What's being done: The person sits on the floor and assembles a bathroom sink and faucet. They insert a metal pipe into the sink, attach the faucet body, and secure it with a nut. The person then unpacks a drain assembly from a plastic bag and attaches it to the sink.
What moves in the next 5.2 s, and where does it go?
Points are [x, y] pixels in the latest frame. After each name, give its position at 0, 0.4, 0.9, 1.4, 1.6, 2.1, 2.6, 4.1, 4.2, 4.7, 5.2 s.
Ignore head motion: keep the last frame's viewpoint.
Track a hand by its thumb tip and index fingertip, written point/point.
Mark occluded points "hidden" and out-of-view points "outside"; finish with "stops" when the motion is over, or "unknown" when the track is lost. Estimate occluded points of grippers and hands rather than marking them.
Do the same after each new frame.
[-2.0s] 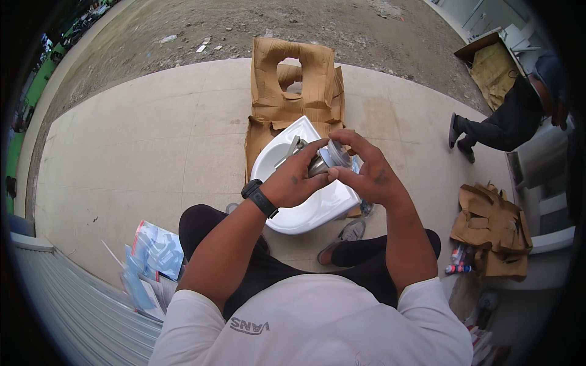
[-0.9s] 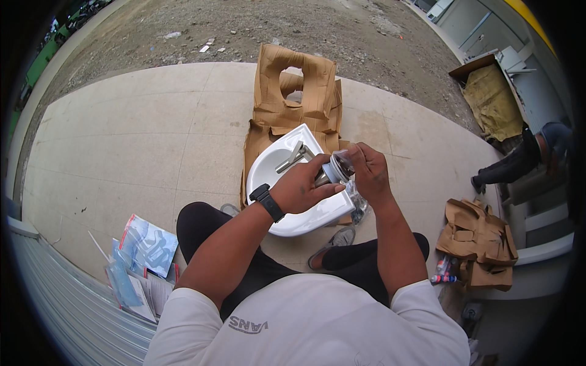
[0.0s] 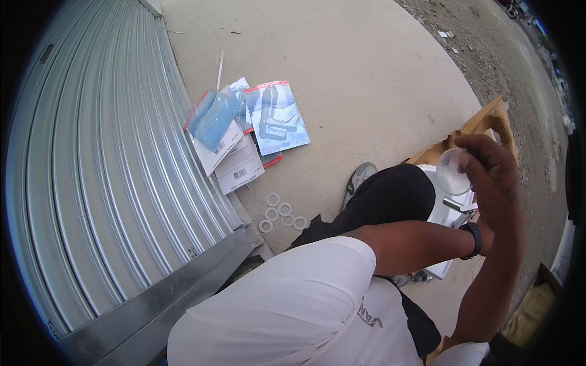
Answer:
chrome threaded drain body: [506, 239] [515, 232] [515, 238] [493, 247] [493, 237] [487, 223] [485, 221] [478, 219] [480, 220] [480, 217] [478, 215]
steel drain tailpipe: [408, 278] [440, 276] [479, 271] [485, 278] [491, 272] [490, 249] [489, 248] [483, 247] [485, 248] [483, 247] [481, 244]
clear round plastic cap: [453, 171] [361, 183] [268, 193] hidden hidden hidden hidden hidden hidden hidden hidden
left hand: [502, 239]/[506, 215] [510, 247]/[514, 219] [514, 247]/[516, 223] [500, 252]/[503, 235] [508, 239]/[508, 230] [499, 210]/[493, 211] [490, 207]/[485, 207] stops
right hand: [466, 159]/[459, 145] [346, 188]/[342, 170] [518, 266]/[521, 259] [489, 281]/[481, 274] [496, 282]/[485, 274] [492, 264]/[490, 256] [498, 265]/[496, 254] [488, 264]/[487, 255] [492, 266]/[493, 256] [486, 262]/[484, 254] [483, 259]/[477, 252]

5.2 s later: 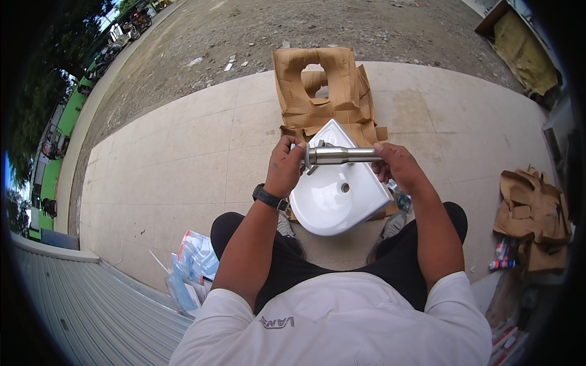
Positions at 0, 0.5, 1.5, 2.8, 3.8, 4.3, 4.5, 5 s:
chrome threaded drain body: [311, 156] [311, 157] [310, 154] [312, 156] [315, 157] [314, 155] [315, 158] [317, 167]
steel drain tailpipe: [351, 156] [353, 156] [355, 152] [353, 155] [355, 156] [358, 153] [357, 158] [354, 178]
left hand: [301, 143]/[302, 147] [303, 144]/[302, 148] [301, 144]/[300, 147] [302, 144]/[301, 145] [304, 145]/[303, 148] [304, 145]/[303, 147] [305, 146]/[304, 148] [312, 156]/[308, 153]
right hand: [371, 155]/[371, 154] [372, 154]/[372, 155] [379, 148]/[375, 143] [372, 157]/[372, 157] [374, 155]/[374, 154] [384, 144]/[379, 144] [374, 159]/[374, 158] [368, 191]/[370, 187]

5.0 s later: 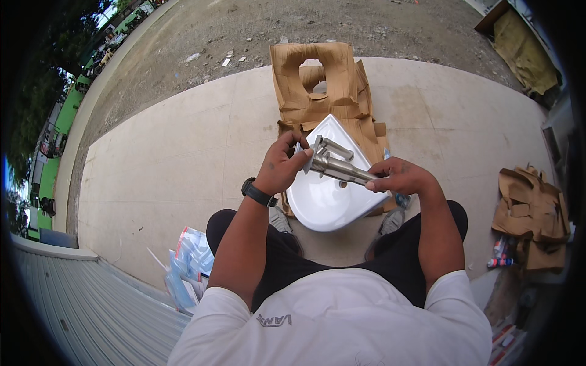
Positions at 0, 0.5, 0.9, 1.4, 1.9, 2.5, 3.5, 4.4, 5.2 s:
chrome threaded drain body: [314, 162] [333, 170] [329, 148] [318, 150] [326, 152] [342, 157] [338, 159] [355, 166] [357, 166]
steel drain tailpipe: [353, 174] [364, 167] [377, 175] [402, 152] [388, 219] stops
thick white rubber gasket: hidden [329, 169] [323, 148] [313, 151] [319, 156] [343, 160] [385, 168] hidden [380, 173]
thin white ring washer: hidden hidden hidden [302, 154] [312, 154] [328, 157] [324, 160] [344, 166] [354, 166]
left hand: [309, 151]/[305, 148] [326, 163]/[320, 156] [317, 152]/[314, 146] [316, 163]/[313, 147] [326, 164]/[321, 149] [337, 169]/[333, 150] [337, 169]/[332, 153] [344, 184]/[341, 150] [352, 178]/[349, 151]
right hand: [367, 187]/[368, 183] [357, 181]/[357, 160] [356, 158]/[359, 149] [395, 143]/[394, 138] [386, 219]/[386, 216] [384, 155]/[389, 142] [376, 160]/[374, 153] [362, 175]/[363, 159] [374, 156]/[368, 151]

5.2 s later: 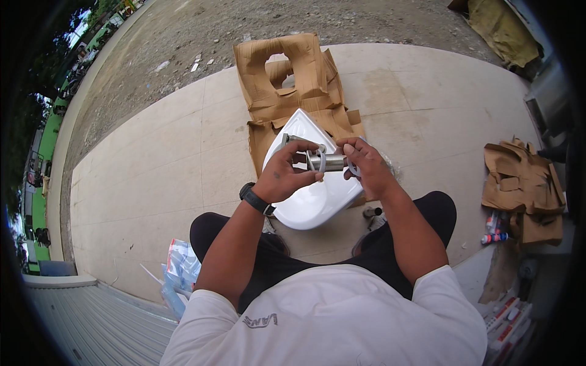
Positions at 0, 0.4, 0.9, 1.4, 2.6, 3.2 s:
chrome threaded drain body: [325, 163] [325, 166] [341, 171] [352, 180] [348, 197] [336, 184]
thick white rubber gasket: [353, 166] [353, 170] [384, 197] [357, 223] stops
thin white ring washer: [321, 163] [321, 166] [338, 171] [350, 180] [353, 203] [375, 199]
left hand: [321, 176]/[316, 148] [319, 181]/[315, 153] [336, 185]/[334, 157] [347, 194]/[345, 167] [339, 212]/[340, 184] [334, 193]/[326, 168]
right hand: [342, 150]/[337, 144] [339, 156]/[339, 149] [378, 190]/[380, 185] [357, 194]/[360, 163] [354, 200]/[349, 188] [366, 209]/[376, 195]

